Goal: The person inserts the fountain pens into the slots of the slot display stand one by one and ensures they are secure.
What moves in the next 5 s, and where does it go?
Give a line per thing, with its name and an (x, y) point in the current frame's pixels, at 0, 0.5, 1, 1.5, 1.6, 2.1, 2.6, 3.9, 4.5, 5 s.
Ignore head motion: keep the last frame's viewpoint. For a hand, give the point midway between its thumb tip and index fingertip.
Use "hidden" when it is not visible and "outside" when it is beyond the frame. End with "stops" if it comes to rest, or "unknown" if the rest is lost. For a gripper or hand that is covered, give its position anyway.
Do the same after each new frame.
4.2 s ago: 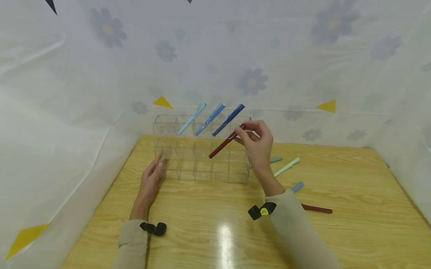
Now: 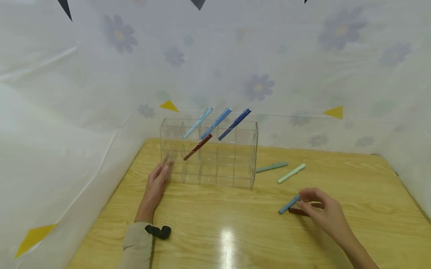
dark red fountain pen: (306, 214) (312, 215) (306, 208) (304, 199) (305, 204) (288, 196) (270, 181) (230, 140) (218, 144) (215, 148)
right hand: (300, 199) (301, 215) (300, 203) (298, 188) (296, 187) (287, 176) (279, 164) (246, 131) (232, 135) (227, 137)

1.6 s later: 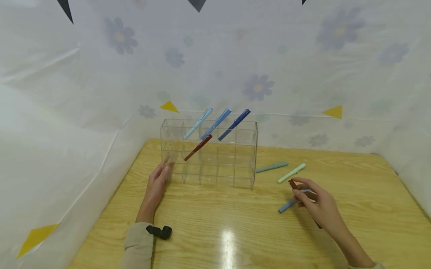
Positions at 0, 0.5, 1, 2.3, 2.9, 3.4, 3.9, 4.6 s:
dark red fountain pen: (304, 203) (288, 195) (269, 180) (230, 141) (218, 144) (215, 148) stops
right hand: (296, 186) (287, 176) (278, 164) (246, 131) (232, 135) (227, 137) (229, 138) (242, 147)

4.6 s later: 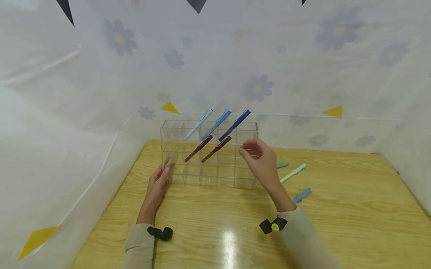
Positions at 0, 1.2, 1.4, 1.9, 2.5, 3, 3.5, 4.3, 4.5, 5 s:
sage green fountain pen: (279, 165) (279, 165) (279, 165) (275, 167) (277, 163) (283, 158) (286, 158) (289, 156) (289, 156) (276, 155)
right hand: (243, 148) (278, 157) (283, 157) (283, 162) (282, 163) (291, 154) (299, 151) (306, 145) (306, 144) (291, 144)

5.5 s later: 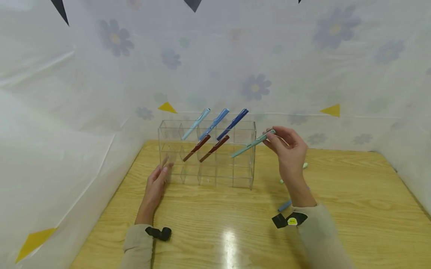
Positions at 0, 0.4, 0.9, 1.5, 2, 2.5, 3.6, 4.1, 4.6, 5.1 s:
sage green fountain pen: (254, 143) (246, 137) (236, 143) (230, 149) stops
steel blue fountain pen: (289, 204) (289, 204) (289, 204) (289, 204) (289, 204) (289, 204) (289, 204) (289, 204) (301, 201) (298, 198)
right hand: (273, 132) (263, 126) (249, 133) (242, 136) (244, 138) (248, 140) (288, 166) (307, 177) (308, 185) (306, 192)

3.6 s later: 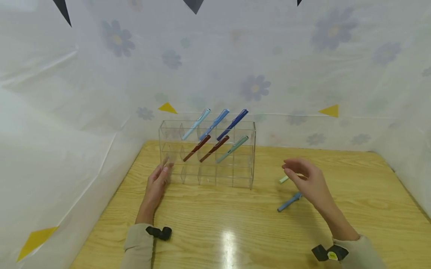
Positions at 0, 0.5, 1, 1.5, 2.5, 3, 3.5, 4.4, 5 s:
steel blue fountain pen: (293, 200) (293, 200) (294, 200) (293, 198) (292, 191) (296, 182) (296, 176) (272, 173) (241, 163)
right hand: (287, 166) (306, 176) (307, 184) (306, 192) (308, 189) (312, 178) (305, 162) (283, 156) (254, 149)

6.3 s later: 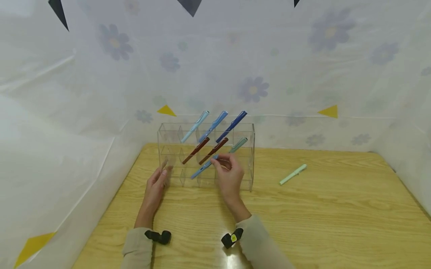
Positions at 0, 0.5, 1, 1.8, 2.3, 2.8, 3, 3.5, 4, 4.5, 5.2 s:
steel blue fountain pen: (205, 167) (199, 171) (196, 173) stops
pale mint fountain pen: (293, 174) (293, 174) (293, 174) (293, 174) (293, 174) (293, 174) (293, 174) (293, 174) (298, 173) (303, 178) (308, 164)
right hand: (216, 158) (210, 163) (208, 163) (212, 164) (231, 158) (267, 151) (279, 150) (301, 155) (304, 164) (298, 168) (305, 160)

